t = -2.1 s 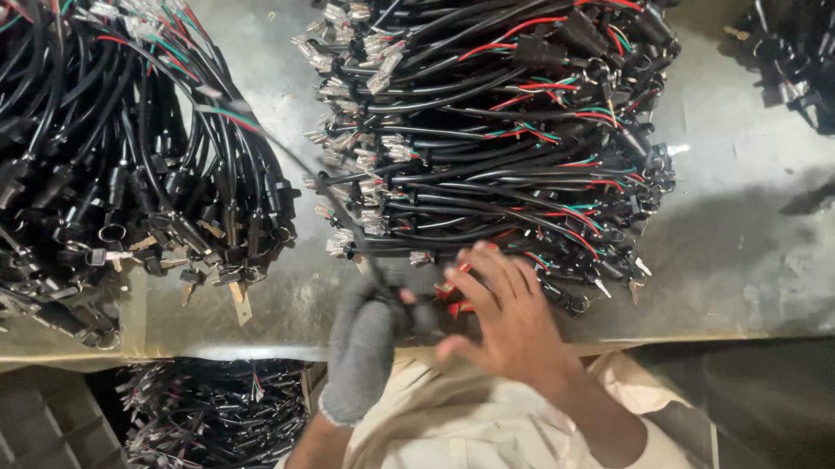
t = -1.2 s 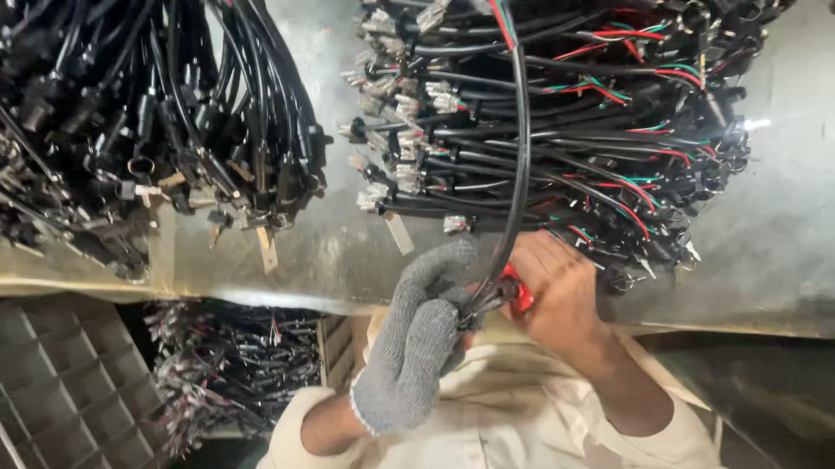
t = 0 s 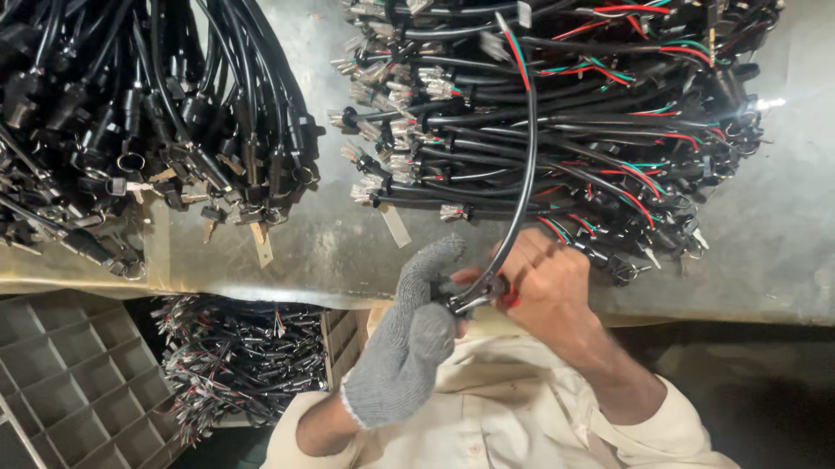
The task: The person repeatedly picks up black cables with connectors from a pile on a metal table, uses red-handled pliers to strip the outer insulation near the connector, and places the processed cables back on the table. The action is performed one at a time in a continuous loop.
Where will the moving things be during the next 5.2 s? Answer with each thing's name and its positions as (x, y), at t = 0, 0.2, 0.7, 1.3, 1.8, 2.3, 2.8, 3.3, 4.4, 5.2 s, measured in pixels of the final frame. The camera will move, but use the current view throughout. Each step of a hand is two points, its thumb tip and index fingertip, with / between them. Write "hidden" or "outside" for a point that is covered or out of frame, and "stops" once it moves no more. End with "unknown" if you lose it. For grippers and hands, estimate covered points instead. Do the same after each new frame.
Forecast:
red-handled pliers: (502, 293) (507, 288) (512, 298) (505, 300) (481, 270) (500, 247) stops
black cable with key switch: (528, 182) (524, 193) (603, 194) (624, 199) (561, 150) hidden hidden hidden hidden hidden
black cable with key switch: hidden hidden hidden hidden hidden hidden (830, 249) (451, 355) hidden (357, 262)
left hand: (449, 320)/(448, 255) (474, 351)/(457, 267) (479, 323)/(461, 269) (470, 330)/(453, 262) (438, 292)/(422, 246) (440, 248)/(426, 202) (590, 341)/(595, 281) (406, 285)/(446, 250) (478, 349)/(505, 358) (494, 303)/(464, 235)
right hand: (476, 275)/(499, 266) (479, 294)/(490, 272) (486, 290)/(507, 284) (474, 293)/(497, 285) (477, 283)/(486, 253) (588, 184)/(605, 180) (750, 326)/(708, 311) (495, 393)/(497, 367) (717, 225)/(655, 215) (514, 294)/(499, 262)

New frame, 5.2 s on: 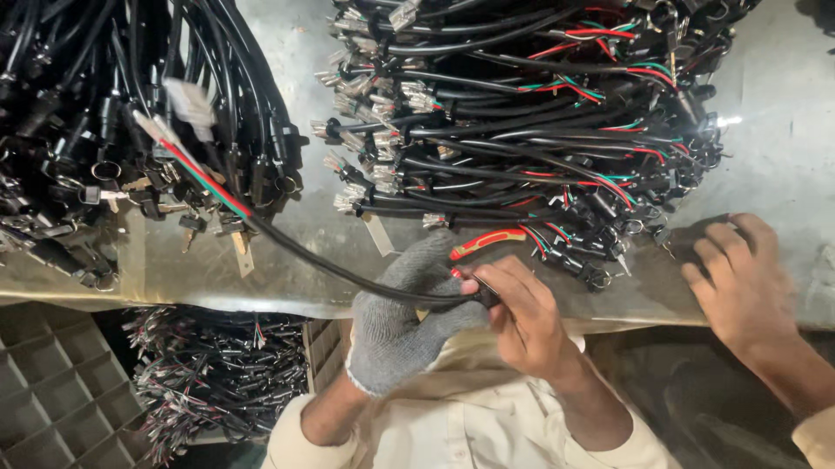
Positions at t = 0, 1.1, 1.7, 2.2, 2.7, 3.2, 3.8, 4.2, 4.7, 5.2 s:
red-handled pliers: (478, 248) (478, 248) (459, 264) (500, 288) (491, 291) (497, 312) (483, 298) (475, 290) (483, 264) (483, 264)
black cable with key switch: (339, 271) (430, 325) (355, 154) (521, 201) (544, 226) (532, 200) (542, 268) (516, 221) hidden hidden
left hand: (475, 310)/(445, 244) (479, 346)/(482, 325) (388, 287)/(396, 261) (436, 319)/(453, 279) (459, 348)/(440, 264) (443, 329)/(437, 277) (459, 363)/(466, 287) (421, 317)/(424, 265) (380, 302)/(375, 242) (391, 329)/(410, 272)
right hand: (494, 301)/(479, 270) (485, 339)/(482, 304) (434, 292)/(460, 234) (492, 296)/(480, 259) (458, 304)/(477, 279) (478, 310)/(486, 292) (470, 316)/(475, 282) (466, 300)/(472, 264) (520, 276)/(563, 246) (549, 283)/(590, 249)

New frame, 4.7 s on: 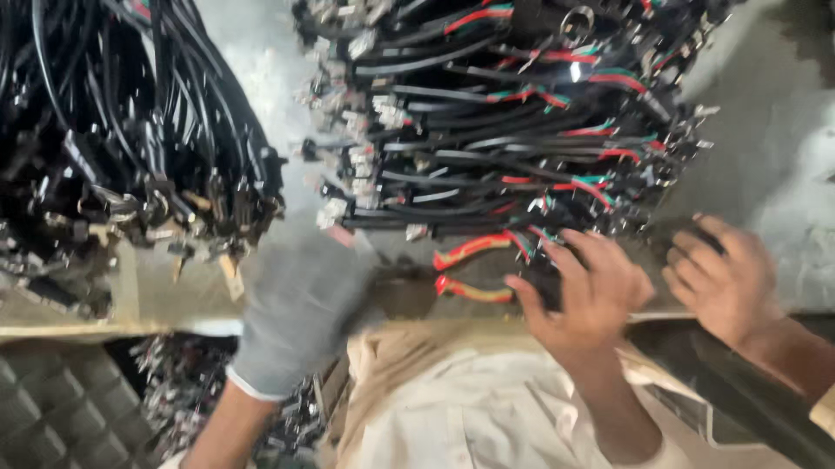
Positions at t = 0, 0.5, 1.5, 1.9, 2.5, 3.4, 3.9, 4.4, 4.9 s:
black cable with key switch: hidden hidden hidden hidden hidden hidden hidden outside (530, 208)
left hand: (371, 312)/(361, 254) (384, 337)/(398, 280) (393, 324)/(406, 266) (394, 319)/(405, 259) (386, 313)/(403, 251) (391, 321)/(403, 256) (394, 322)/(402, 259) (392, 322)/(405, 253) (505, 335)/(502, 289)
right hand: (507, 278)/(545, 246) (537, 282)/(575, 246) (544, 271)/(589, 235) (552, 262)/(595, 229) (601, 247)/(627, 223) (814, 162)/(783, 157) (755, 228)/(742, 229) (711, 28)/(721, 16) (539, 316)/(512, 305)

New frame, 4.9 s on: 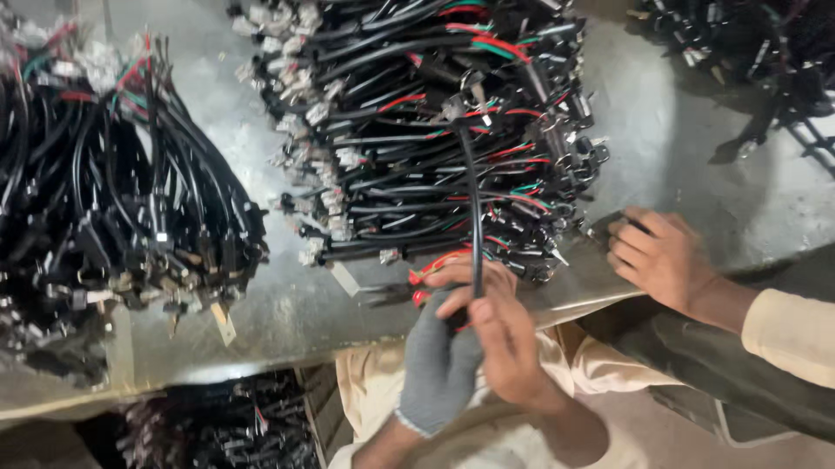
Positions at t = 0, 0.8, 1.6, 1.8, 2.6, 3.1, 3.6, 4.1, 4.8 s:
black cable with key switch: (475, 221) (401, 351) (468, 396) (424, 231) (334, 356) (334, 346) (334, 293) (352, 390) (319, 261)
left hand: (477, 339)/(469, 300) (388, 371)/(424, 366) (477, 388)/(483, 356) (408, 336)/(426, 313) (453, 365)/(425, 320) (444, 357)/(426, 334) (436, 344)/(414, 308) (448, 432)/(451, 404) (374, 347)/(386, 328)
right hand: (497, 309)/(474, 305) (644, 229)/(615, 228) (652, 230)/(618, 224) (521, 305)/(502, 275) (485, 349)/(464, 321) (459, 352)/(446, 323) (460, 350)/(445, 330) (465, 418)/(452, 393) (493, 314)/(500, 248)

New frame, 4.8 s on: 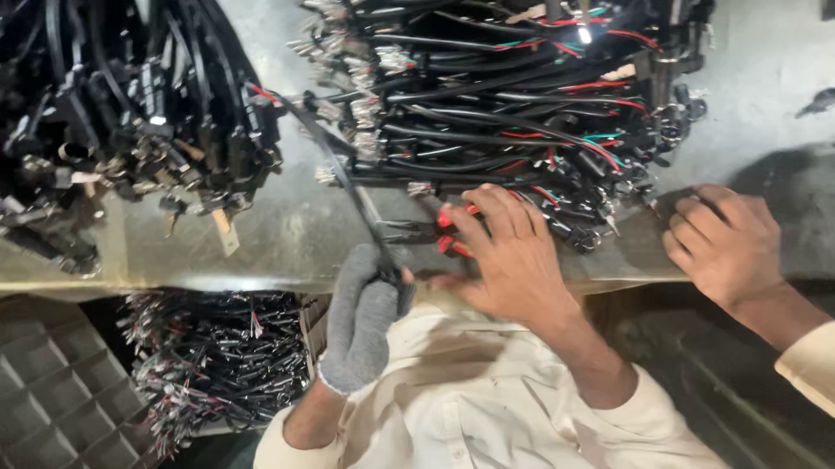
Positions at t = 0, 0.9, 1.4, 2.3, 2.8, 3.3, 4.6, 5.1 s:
red-handled pliers: (446, 231) (475, 279) (475, 293) (480, 294) (459, 235) (469, 226) stops
black cable with key switch: (342, 180) (504, 198) (441, 179) (525, 214) (90, 87) hidden hidden hidden
black cable with key switch: hidden hidden hidden hidden hidden (790, 110) (623, 342) (469, 226)
left hand: (390, 286)/(405, 267) (420, 309)/(418, 250) (442, 311)/(412, 260) (450, 348)/(446, 273) (227, 203)/(155, 154) (502, 292)/(491, 230) (657, 416)/(667, 380) (450, 305)/(466, 279)
right hand: (530, 276)/(554, 203) (724, 221)/(688, 220) (725, 224)/(685, 220) (740, 220)/(688, 203) (449, 233)/(483, 183) (746, 164)/(718, 163) (714, 216)/(676, 211) (728, 206)/(688, 203)

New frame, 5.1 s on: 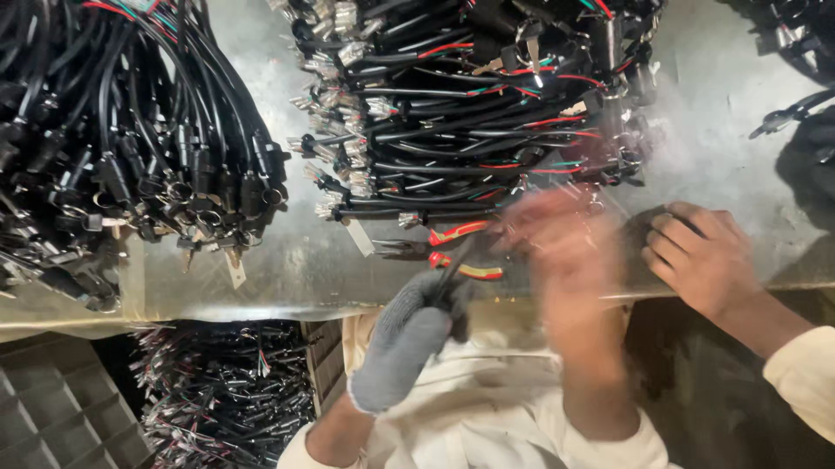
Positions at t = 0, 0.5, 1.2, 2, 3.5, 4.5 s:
red-handled pliers: (441, 250) (441, 250) (441, 250) (441, 250) (472, 296) (466, 309)
black cable with key switch: (463, 254) (347, 304) (365, 256) (435, 303) (498, 220) (499, 201)
left hand: (444, 327)/(460, 302) (459, 322)/(445, 286) (468, 299)/(453, 276) (472, 342)/(475, 328) (447, 331)/(432, 257) (439, 332)/(416, 275)

